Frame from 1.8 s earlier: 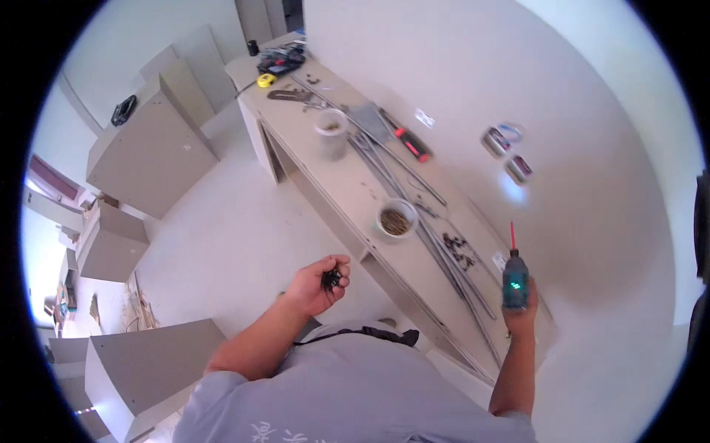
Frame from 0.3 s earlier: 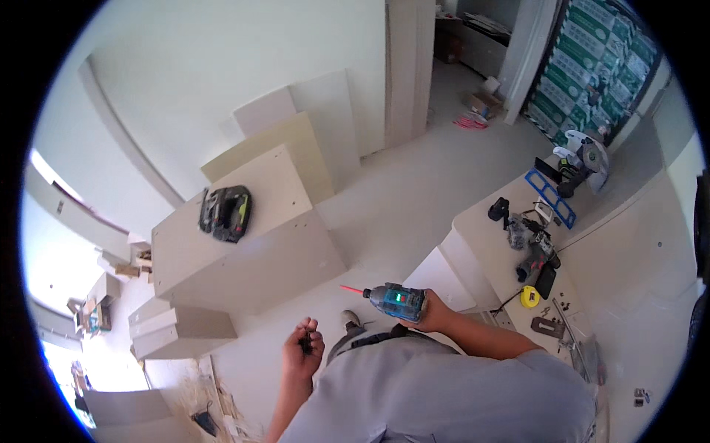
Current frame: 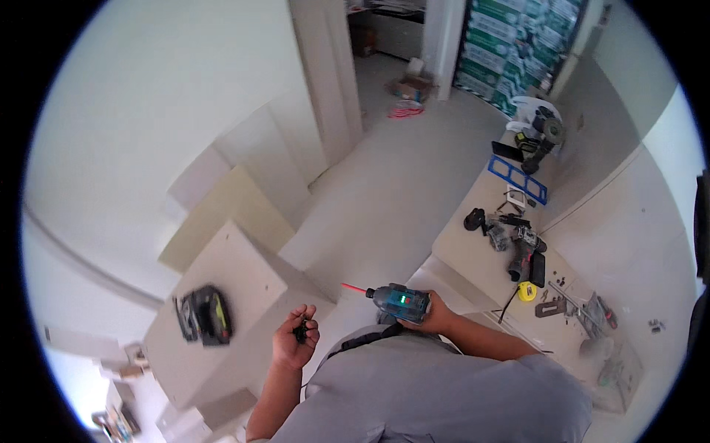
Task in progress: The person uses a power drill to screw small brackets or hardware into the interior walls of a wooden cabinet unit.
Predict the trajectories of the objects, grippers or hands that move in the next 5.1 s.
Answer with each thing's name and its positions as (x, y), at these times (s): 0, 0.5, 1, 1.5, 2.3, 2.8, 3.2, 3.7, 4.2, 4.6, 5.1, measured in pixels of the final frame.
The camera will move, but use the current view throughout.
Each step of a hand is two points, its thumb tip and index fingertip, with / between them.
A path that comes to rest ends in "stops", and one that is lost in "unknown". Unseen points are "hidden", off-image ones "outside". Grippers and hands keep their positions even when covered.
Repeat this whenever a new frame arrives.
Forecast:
teal cordless drill with red bit: (401, 302) (405, 196) (416, 162) (437, 169) (465, 225) (443, 227) (435, 223) (438, 222) (453, 219) (466, 217) (466, 221)
handful of black brackets and screws: (301, 330) (313, 198) (341, 114) (403, 121) (455, 205) (469, 228) (470, 232) (469, 230) (470, 218) (471, 209) (472, 208)
left hand: (299, 319)/(302, 308) (316, 184)/(319, 183) (345, 109)/(350, 107) (408, 123)/(411, 123) (463, 206)/(460, 205) (472, 226)/(474, 229) (474, 231)/(474, 233) (476, 232)/(477, 234) (474, 220)/(477, 223) (476, 212)/(478, 214) (481, 210)/(479, 212)
right hand: (399, 321)/(400, 309) (397, 210)/(401, 205) (404, 165)/(411, 167) (423, 163)/(433, 167) (458, 218)/(462, 220) (439, 217)/(444, 225) (432, 213)/(435, 222) (434, 212)/(438, 219) (446, 209)/(452, 214) (457, 209)/(462, 212) (458, 213)/(461, 216)

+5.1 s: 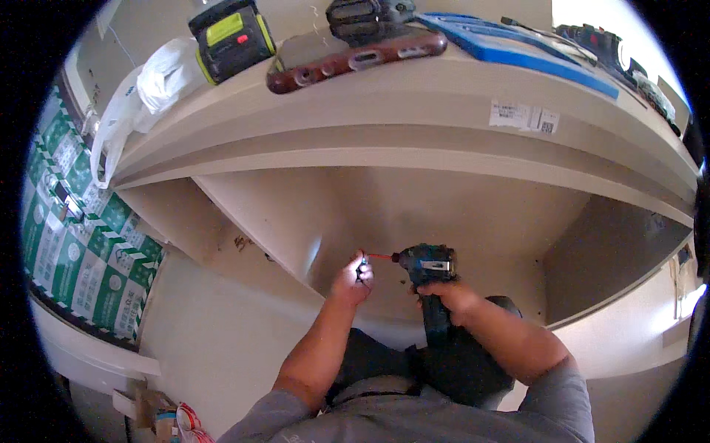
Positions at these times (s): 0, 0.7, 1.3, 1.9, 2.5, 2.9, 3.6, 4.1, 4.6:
handful of black brackets and screws: (359, 276) (370, 267) (378, 262) (378, 261) (356, 267) (347, 268) stops
left hand: (357, 255)/(362, 256) (361, 242)/(364, 245) (366, 239)/(369, 241) (360, 237)/(368, 236) (350, 252)/(360, 247) (338, 247)/(352, 242) (335, 242)/(345, 241) (341, 254)/(345, 251) (340, 254)/(349, 248)
right hand: (420, 291)/(416, 284) (422, 290)/(417, 279) (424, 286)/(421, 270) (416, 287)/(413, 269) (415, 286)/(413, 266) (415, 292)/(410, 272) stops

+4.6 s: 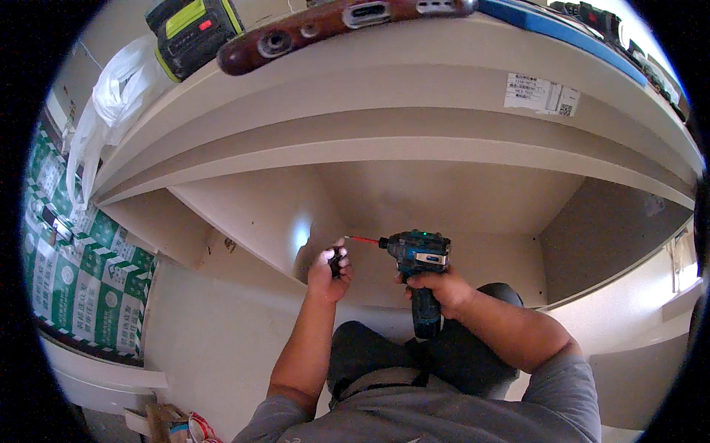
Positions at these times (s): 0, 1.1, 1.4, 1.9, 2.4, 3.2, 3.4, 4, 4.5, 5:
teal cordless drill with red bit: (420, 251) (417, 259) (416, 260) (416, 259) (406, 251) (396, 239) (399, 238) (409, 237) (424, 248) (424, 244)
handful of black brackets and screws: (335, 264) (337, 269) (334, 273) (330, 274) (351, 315) (365, 342) (370, 341) (353, 315) (364, 283) (359, 270)
small black bracket: hidden (343, 260) (342, 268) (340, 266) (320, 248) (311, 238) (315, 237) (265, 223) stops
left hand: (331, 250)/(340, 243) (338, 257)/(348, 250) (339, 263)/(349, 256) (339, 258)/(346, 255) (353, 302)/(356, 298) (368, 327)/(375, 324) (372, 324)/(378, 319) (347, 299)/(355, 297) (356, 266)/(363, 267) (351, 249)/(358, 250)
right hand: (411, 284)/(403, 266) (413, 290)/(404, 278) (414, 293)/(404, 280) (412, 291)/(404, 280) (402, 287)/(388, 268) (391, 274)/(381, 257) (393, 274)/(383, 254) (408, 272)/(396, 254) (432, 275)/(420, 255) (428, 273)/(419, 256)

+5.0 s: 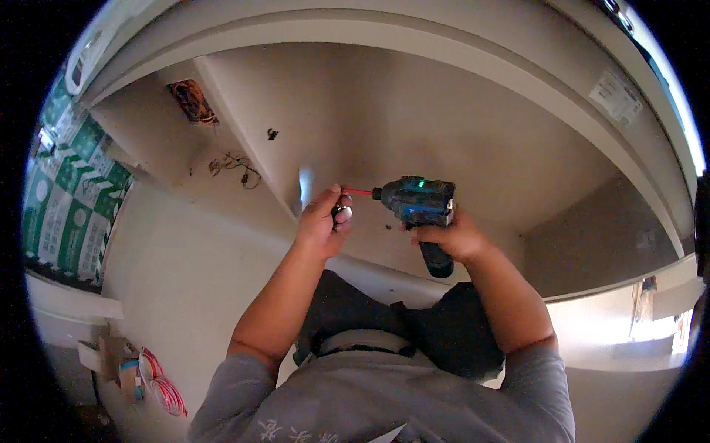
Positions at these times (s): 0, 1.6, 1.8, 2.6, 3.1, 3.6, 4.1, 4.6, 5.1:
teal cordless drill with red bit: (419, 202) (431, 204) (428, 205) (408, 166) (381, 123) (385, 123) (384, 121) (396, 113) (409, 233)
handful of black brackets and screws: (337, 213) (338, 199) (334, 202) hidden hidden (279, 301) (279, 305) (286, 301) (328, 254)
small black bracket: (388, 227) (352, 191) (349, 192) (323, 141) hidden hidden hidden hidden (289, 53)
left hand: (334, 187)/(342, 189) (353, 197)/(346, 190) (349, 198)/(344, 191) (332, 174)/(325, 160) (276, 294)/(278, 288) (281, 286)/(290, 283) (283, 293)/(288, 288) (293, 283)/(298, 278) (330, 233)/(336, 236)
right hand: (416, 235)/(409, 213) (420, 238)/(418, 216) (419, 238)/(416, 218) (400, 196)/(390, 182) (381, 84)/(375, 80) (384, 72)/(379, 69) (379, 73)/(375, 70) (385, 113)/(382, 99) (406, 269)/(400, 242)

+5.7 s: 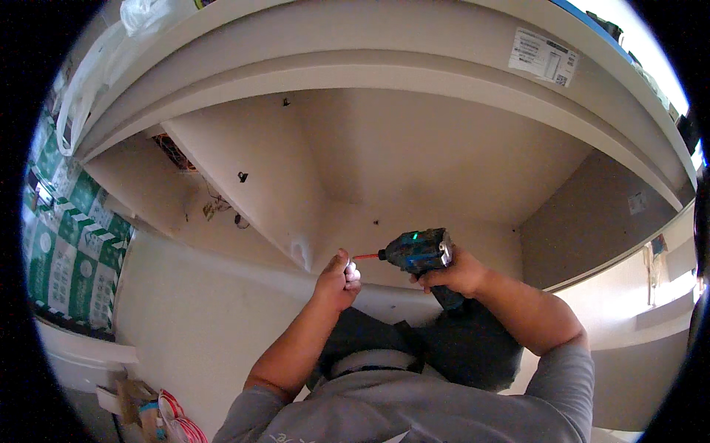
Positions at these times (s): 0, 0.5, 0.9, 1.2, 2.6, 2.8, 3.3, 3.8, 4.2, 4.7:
teal cordless drill with red bit: (419, 251) (419, 250) (429, 250) (461, 232) (443, 239) (443, 238) (438, 231) (387, 243) (378, 246) (377, 245)
handful of black brackets and screws: (347, 278) (360, 275) (368, 272) hidden hidden hidden hidden (318, 336) (322, 340) (323, 340)
small black bracket: (376, 221) (376, 221) (376, 221) (364, 225) (392, 237) (399, 237) (364, 238) (303, 249) (292, 251) (288, 247)
left hand: (340, 250)/(345, 262) (350, 251)/(352, 257) (367, 246)/(372, 256) (367, 230)/(364, 225) (383, 242)/(383, 237) (387, 242)/(387, 237) (346, 247)/(345, 245) (314, 320)/(319, 317) (320, 327)/(323, 324) (319, 325)/(325, 323)
right hand: (422, 283)/(414, 260) (422, 282)/(417, 264) (431, 277)/(426, 260) (453, 260)/(451, 241) (445, 267)/(441, 254) (446, 264)/(443, 250) (432, 261)/(424, 246) (384, 271)/(374, 261) (372, 271)/(364, 262) (372, 271)/(364, 259)

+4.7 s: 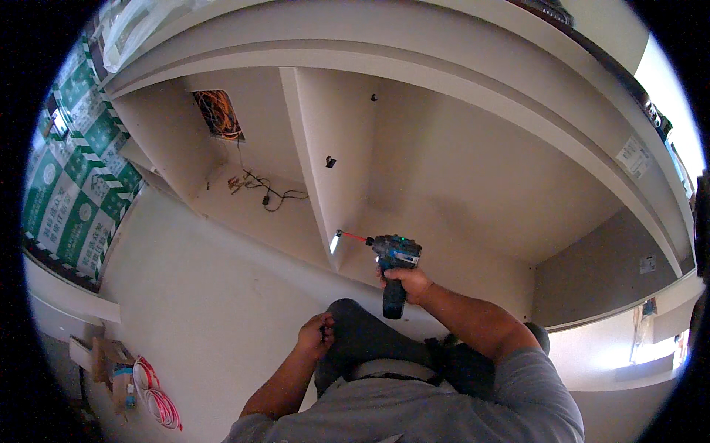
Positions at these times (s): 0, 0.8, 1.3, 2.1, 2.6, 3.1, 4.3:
teal cordless drill with red bit: (396, 251) (402, 251) (435, 276) (438, 272) (437, 275) (432, 282) (450, 259)
handful of black brackets and screws: (323, 332) (326, 321) (370, 296) (361, 285) hidden hidden (346, 276)
left hand: (322, 317)/(328, 316) (324, 304)/(332, 305) (369, 278)/(374, 280) (369, 264)/(374, 265) (376, 282)/(377, 280) (380, 284)/(381, 281) (344, 265)/(353, 263)
right hand: (387, 274)/(381, 262) (396, 276)/(390, 263) (436, 306)/(429, 287) (436, 303)/(431, 278) (437, 304)/(434, 286) (438, 311)/(433, 290) (440, 289)/(435, 266)

